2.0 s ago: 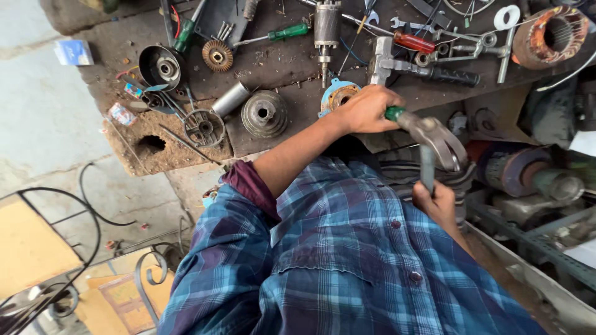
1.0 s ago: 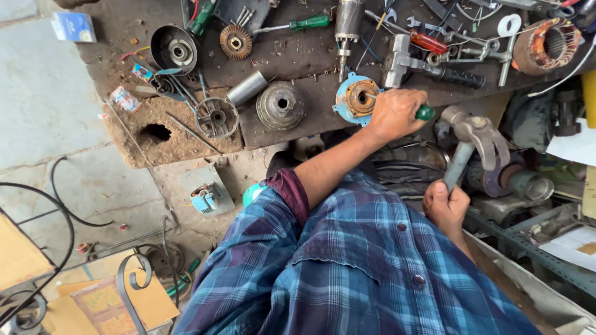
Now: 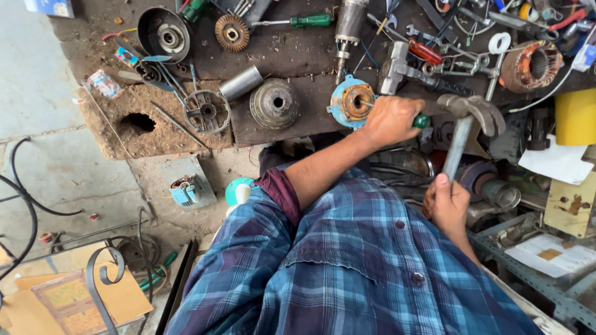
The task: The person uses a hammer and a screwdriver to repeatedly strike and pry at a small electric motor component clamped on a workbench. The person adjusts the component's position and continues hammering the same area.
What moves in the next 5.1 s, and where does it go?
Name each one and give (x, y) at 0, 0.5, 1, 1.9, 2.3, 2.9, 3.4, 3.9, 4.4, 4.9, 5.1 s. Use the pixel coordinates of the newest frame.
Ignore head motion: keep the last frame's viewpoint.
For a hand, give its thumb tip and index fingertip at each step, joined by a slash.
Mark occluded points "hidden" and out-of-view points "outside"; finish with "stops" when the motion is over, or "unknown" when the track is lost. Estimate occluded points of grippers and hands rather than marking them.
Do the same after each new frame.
claw hammer with grey handle: (463, 130) (457, 134) (456, 143) (500, 158) (507, 141) (497, 129) (470, 144) (483, 129) (467, 134) (559, 201) (517, 136)
screwdriver with thick green handle: (419, 120) (415, 124) (418, 123) (420, 119) (422, 122) (416, 119) (424, 115) (425, 109) (423, 112) (422, 111) (424, 117)
left hand: (421, 123)/(415, 114) (420, 129)/(411, 121) (422, 126)/(412, 119) (425, 121)/(418, 114) (423, 118)/(418, 110) (419, 125)/(411, 118) (431, 117)/(419, 112) (429, 114)/(423, 102) stops
right hand: (443, 177)/(434, 193) (437, 183)/(429, 200) (441, 188)/(435, 205) (471, 202)/(456, 216) (476, 187)/(458, 202) (470, 186)/(455, 196) (451, 188)/(439, 204) (475, 184)/(464, 207) (460, 185)/(451, 206) (521, 197)/(491, 211) (496, 182)/(482, 203)

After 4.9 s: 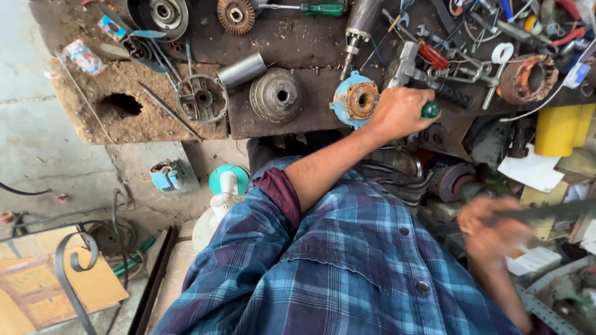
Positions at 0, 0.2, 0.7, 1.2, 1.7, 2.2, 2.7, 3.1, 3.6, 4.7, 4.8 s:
claw hammer with grey handle: (554, 210) (520, 143) (527, 163) (558, 193) (448, 160) (450, 181) (447, 174) (457, 169) (593, 152) (492, 137) (481, 136)
screwdriver with thick green handle: (428, 110) (430, 117) (426, 115) (423, 122) (419, 130) (413, 136) (420, 127) (428, 113) (429, 113) (429, 109) (429, 103)
left hand: (436, 111)/(426, 105) (434, 114)/(430, 105) (431, 117)/(424, 109) (426, 124)/(420, 115) (417, 133)/(416, 121) (415, 135)/(412, 125) (424, 129)/(419, 120) (435, 110)/(424, 106) (434, 111)/(427, 103) (435, 109)/(427, 102) (438, 104)/(426, 100)
right hand: (519, 204)/(486, 215) (494, 187)/(477, 206) (493, 208)/(476, 217) (493, 218)/(465, 221) (433, 200)/(422, 216) (436, 207)/(421, 220) (435, 208)/(420, 220) (442, 205)/(428, 216) (506, 203)/(480, 214) (475, 187)/(453, 204) (466, 187)/(446, 202)

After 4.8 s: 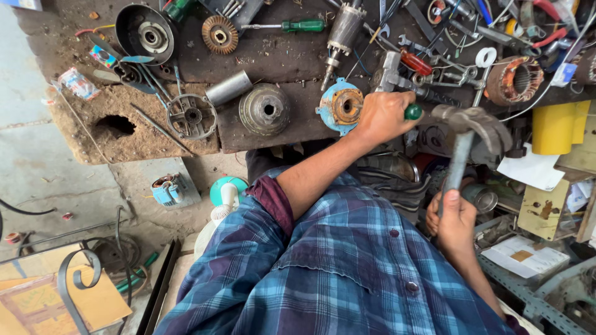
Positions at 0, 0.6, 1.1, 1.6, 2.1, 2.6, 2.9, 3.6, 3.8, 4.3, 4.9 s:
claw hammer with grey handle: (464, 142) (498, 138) (473, 145) (560, 208) (571, 179) (487, 157) (497, 151) (463, 163) (437, 140) (464, 135) (491, 156)
screwdriver with thick green handle: (411, 112) (411, 121) (407, 108) (412, 109) (413, 123) (410, 116) (416, 131) (402, 119) (405, 116) (403, 103) (413, 120)
left hand: (419, 112)/(408, 109) (415, 113)/(408, 108) (419, 107)/(404, 105) (420, 111)/(408, 105) (420, 119)/(407, 112) (422, 118)/(406, 113) (419, 129)/(414, 121) (413, 120)/(399, 115) (418, 118)/(402, 113) (413, 105)/(402, 101) (417, 121)/(409, 112)
right hand: (453, 193)/(435, 208) (475, 183)/(453, 199) (463, 195)/(444, 213) (528, 224)/(486, 227) (528, 217)/(482, 224) (459, 205)/(452, 213) (478, 196)/(454, 211) (449, 207)/(429, 223) (433, 189)/(421, 208) (454, 190)/(437, 207) (469, 203)/(444, 211)

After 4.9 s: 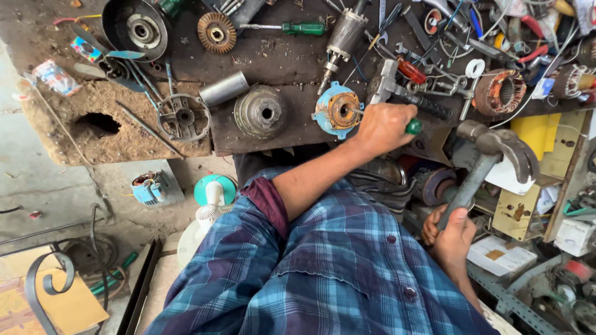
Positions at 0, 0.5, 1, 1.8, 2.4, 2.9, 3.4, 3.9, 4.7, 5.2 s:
claw hammer with grey handle: (485, 164) (449, 144) (497, 155) (442, 160) (463, 153) (506, 160) (529, 164) (459, 135) (476, 139) (455, 142)
screwdriver with thick green handle: (412, 127) (409, 116) (402, 118) (402, 138) (405, 122) (408, 120) (411, 112) (417, 109) (413, 111) (404, 153)
left hand: (416, 127)/(408, 119) (414, 120)/(407, 111) (410, 120)/(399, 116) (407, 134)/(399, 129) (412, 123)/(405, 117) (411, 122)/(406, 112) (414, 112)/(407, 105) (416, 110)/(412, 100) (416, 113)/(409, 108) (405, 151)/(405, 142)
right hand: (464, 209)/(439, 216) (450, 197)/(430, 215) (472, 204)/(447, 219) (436, 206)/(421, 223) (452, 207)/(432, 220) (466, 204)/(448, 212) (476, 200)/(451, 207) (454, 188)/(436, 210) (464, 186)/(439, 206) (449, 189)/(426, 207)

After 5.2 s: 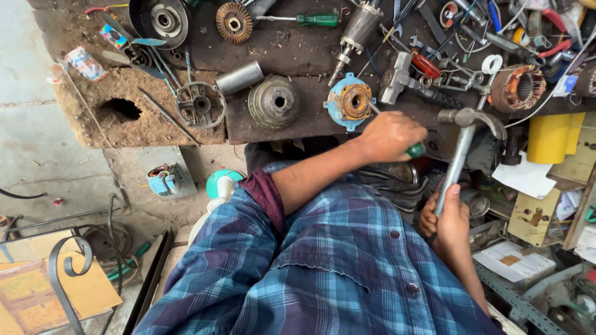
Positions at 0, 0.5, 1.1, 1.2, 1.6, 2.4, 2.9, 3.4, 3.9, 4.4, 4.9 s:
claw hammer with grey handle: (466, 140) (456, 152) (459, 174) (427, 185) (456, 184) (466, 183) (471, 187) (437, 162) (452, 166) (458, 162) (481, 177)
screwdriver with thick green handle: (413, 149) (404, 151) (402, 144) (400, 136) (404, 133) (405, 149) (405, 143) (407, 137) (410, 141) (408, 129) (410, 125)
left hand: (415, 148)/(414, 139) (407, 159)/(397, 148) (403, 149)/(396, 142) (404, 146)/(394, 137) (407, 146)/(398, 136) (406, 148)/(400, 138) (408, 146)/(399, 140) (409, 142)/(399, 134) (408, 144)/(401, 132) (411, 136)/(403, 127) (413, 136)/(408, 126)
right hand: (459, 186)/(435, 204) (452, 197)/(429, 217) (442, 209)/(425, 224) (425, 214)/(413, 224) (444, 217)/(429, 225) (450, 210)/(434, 222) (454, 221)/(436, 226) (432, 202)/(420, 218) (442, 203)/(426, 219) (446, 204)/(430, 217) (458, 209)/(436, 218)

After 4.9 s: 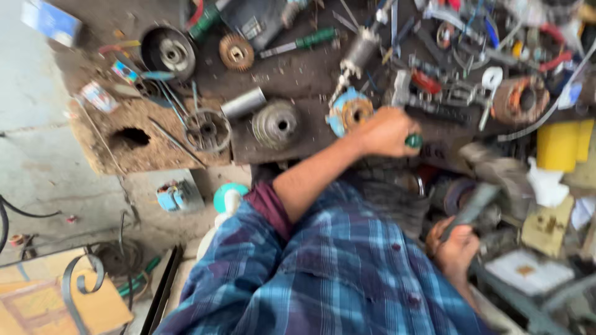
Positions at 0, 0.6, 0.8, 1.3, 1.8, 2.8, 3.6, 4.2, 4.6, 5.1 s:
claw hammer with grey handle: (487, 191) (490, 198) (485, 193) (513, 180) (437, 151) (466, 112) stops
screwdriver with thick green handle: (413, 140) (422, 145) (416, 146) (417, 150) (393, 146) (293, 177) (235, 209) (212, 224) (221, 221) (273, 178)
blue and rusty round motor component: (351, 113) (351, 113) (351, 113) (351, 113) (351, 113) (348, 118) (343, 113) (315, 137) (296, 135) (282, 152)
left hand: (416, 151)/(410, 141) (419, 153)/(411, 142) (418, 153)/(410, 142) (415, 149)/(408, 141) (406, 146)/(394, 142) (308, 160)/(297, 173) (248, 194)/(240, 206) (224, 207)/(219, 220) (231, 206)/(226, 218) (298, 168)/(261, 159)
right hand: (465, 223)/(443, 232) (459, 227)/(432, 232) (461, 230)/(438, 233) (481, 212)/(450, 219) (428, 181)/(419, 199) (341, 135)/(365, 108) (339, 139)/(353, 93) (314, 163)/(322, 114) (303, 161)/(314, 105) (327, 162)/(339, 121)

